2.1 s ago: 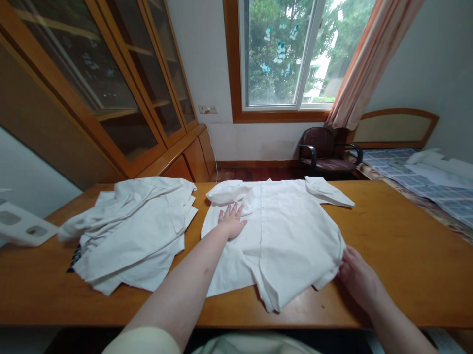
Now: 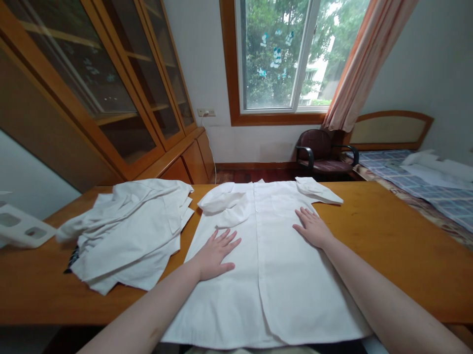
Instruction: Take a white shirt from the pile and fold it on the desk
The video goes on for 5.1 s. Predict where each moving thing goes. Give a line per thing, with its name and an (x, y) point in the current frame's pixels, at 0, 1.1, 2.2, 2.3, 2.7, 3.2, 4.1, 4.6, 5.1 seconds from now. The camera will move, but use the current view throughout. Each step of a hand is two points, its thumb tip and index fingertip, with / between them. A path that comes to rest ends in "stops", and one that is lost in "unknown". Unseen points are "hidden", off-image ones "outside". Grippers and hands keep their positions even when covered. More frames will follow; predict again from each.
left hand: (234, 265)/(242, 240) (258, 220)/(258, 210) (255, 244)/(256, 228) (255, 244)/(256, 230) (226, 205)/(229, 203) (217, 210)/(215, 209) (233, 211)/(232, 215) (234, 208)/(236, 211) (216, 210)/(211, 204)
right hand: (294, 224)/(296, 211) (295, 230)/(298, 215) (269, 215)/(273, 204) (268, 218)/(271, 206) (269, 217)/(271, 206) (268, 216)/(265, 212) (262, 226)/(259, 225) (256, 241)/(248, 231) (275, 207)/(275, 204)

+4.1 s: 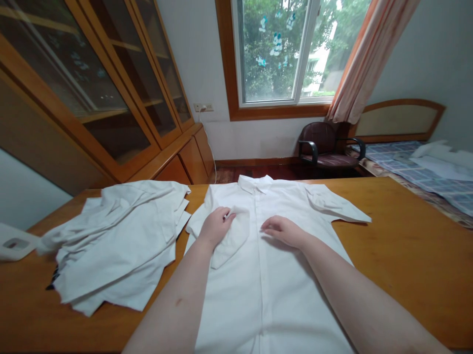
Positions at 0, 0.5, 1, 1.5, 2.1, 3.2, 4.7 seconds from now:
left hand: (233, 216)/(232, 219) (234, 213)/(236, 215) (215, 213)/(209, 207) (197, 210)/(200, 214) (201, 212)/(202, 214) (216, 213)/(218, 205) (206, 197)/(205, 197)
right hand: (265, 232)/(262, 231) (260, 250)/(250, 238) (280, 211)/(279, 207) (308, 197)/(305, 191) (308, 203)/(301, 205) (301, 215)/(299, 214) (322, 201)/(318, 195)

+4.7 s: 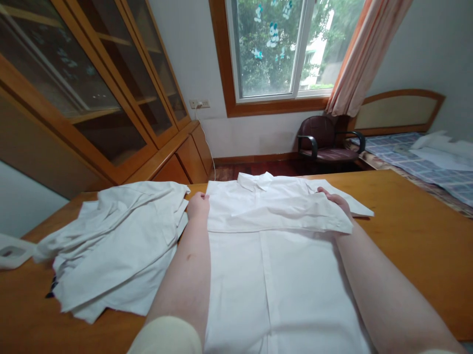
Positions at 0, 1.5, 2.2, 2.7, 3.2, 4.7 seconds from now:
left hand: (207, 196)/(205, 196) (210, 198)/(199, 191) (216, 199)/(207, 193) (194, 195)/(197, 194) (204, 206)/(202, 206) (194, 228)/(197, 227)
right hand: (325, 196)/(321, 190) (318, 197)/(318, 196) (322, 197)/(319, 196) (325, 192)/(320, 190) (321, 193)/(316, 188) (315, 196)/(313, 194)

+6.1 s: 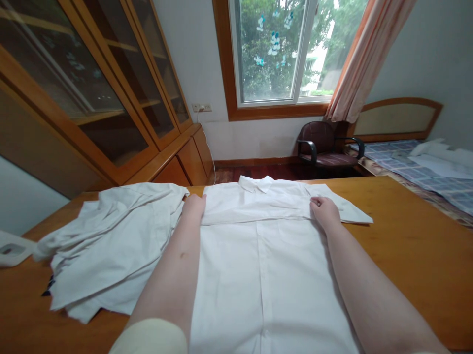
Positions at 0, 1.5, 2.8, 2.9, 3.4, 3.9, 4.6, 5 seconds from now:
left hand: (205, 195)/(199, 200) (201, 206)/(199, 203) unknown
right hand: (312, 203)/(311, 200) (315, 202)/(311, 199) (307, 202)/(306, 198) (301, 204)/(298, 197) (289, 221)/(288, 203) (295, 217)/(289, 218) (290, 216)/(294, 203) (323, 202)/(330, 197)

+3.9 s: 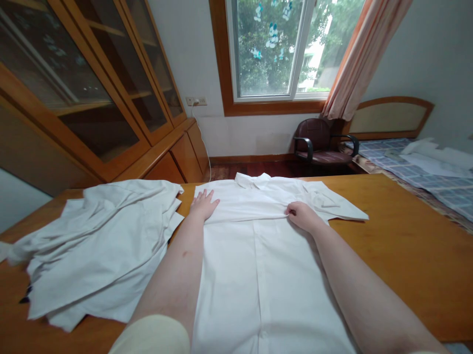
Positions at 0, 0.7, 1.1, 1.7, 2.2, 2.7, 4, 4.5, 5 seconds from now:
right hand: (293, 214)/(287, 216) (287, 214)/(292, 201) (320, 199)/(328, 194) unknown

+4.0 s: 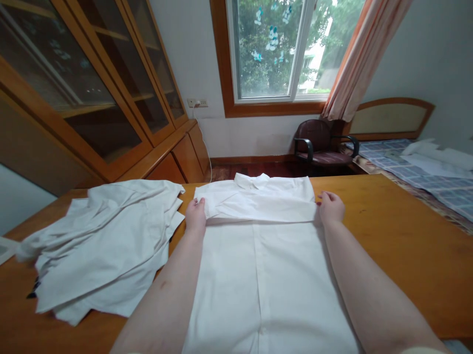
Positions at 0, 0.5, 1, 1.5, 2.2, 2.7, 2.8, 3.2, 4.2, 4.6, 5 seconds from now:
left hand: (203, 198)/(203, 198) (200, 200)/(199, 200) (204, 206)/(204, 199) (206, 207)/(203, 198) stops
right hand: (322, 194)/(319, 193) (315, 196)/(315, 199) (326, 195)/(321, 199) (312, 212)/(314, 202) (323, 201)/(322, 209) (311, 189)/(313, 194) (311, 191)/(314, 194) (313, 195)/(318, 203) (324, 217)/(322, 215) (326, 205)/(323, 211) (309, 191)/(306, 196)

